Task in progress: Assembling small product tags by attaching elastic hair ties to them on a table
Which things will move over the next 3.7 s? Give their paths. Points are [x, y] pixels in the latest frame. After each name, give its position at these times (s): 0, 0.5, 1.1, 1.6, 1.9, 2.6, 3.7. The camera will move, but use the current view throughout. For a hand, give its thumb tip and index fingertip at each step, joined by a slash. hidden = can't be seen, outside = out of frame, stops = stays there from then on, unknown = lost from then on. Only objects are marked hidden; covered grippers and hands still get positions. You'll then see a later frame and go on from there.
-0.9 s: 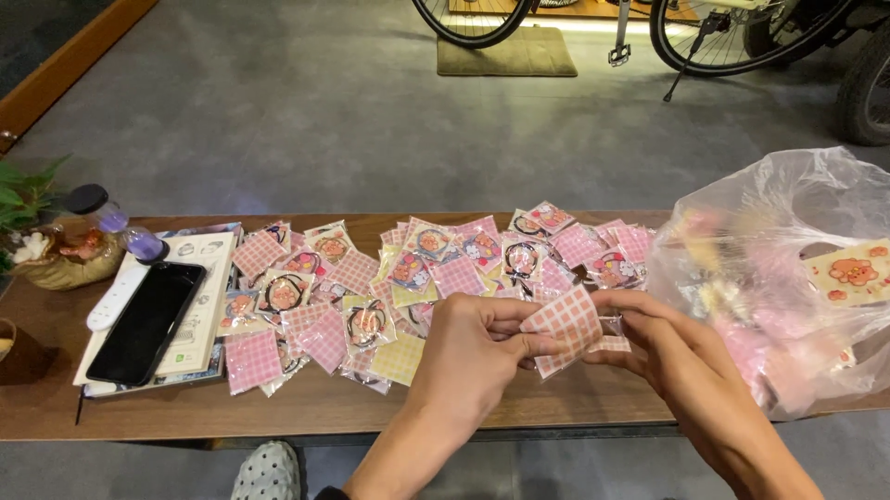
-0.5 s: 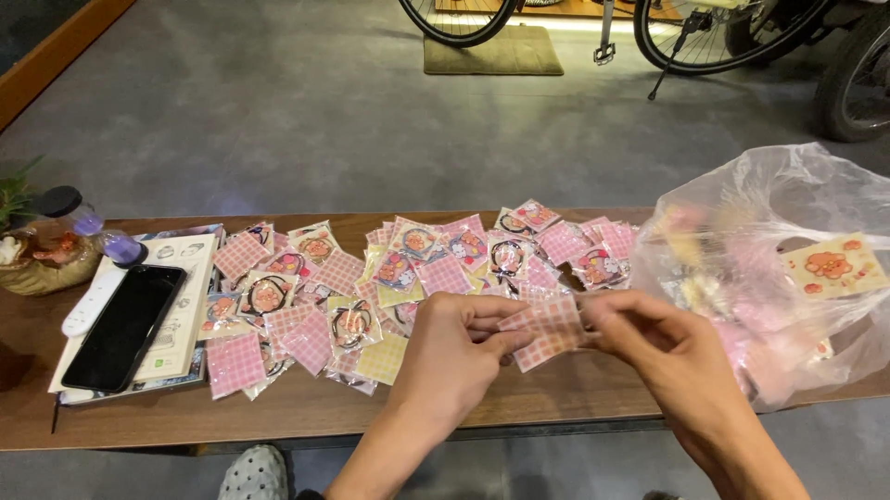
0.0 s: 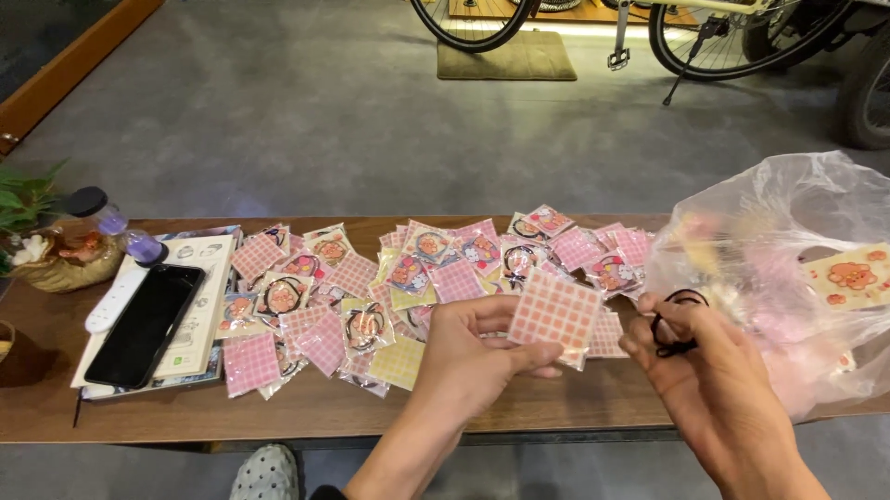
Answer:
pink checkered card in clear sleeve: [556, 315] [571, 311] [573, 326] [580, 333] [576, 330] [559, 342] hidden
black elastic hair tie: [679, 322] [684, 322] [653, 336] [657, 338] [668, 337] [667, 329] [644, 323]
left hand: [563, 352]/[553, 312] [563, 336]/[562, 323] [564, 326]/[570, 329] [575, 331]/[578, 342] [570, 326]/[553, 350] [542, 306]/[545, 347] [464, 381]/[494, 270]
right hand: [655, 310]/[681, 333] [629, 294]/[607, 297] [598, 315]/[600, 332] [584, 319]/[629, 354] [595, 314]/[600, 330] [627, 291]/[589, 325] [620, 312]/[618, 244]

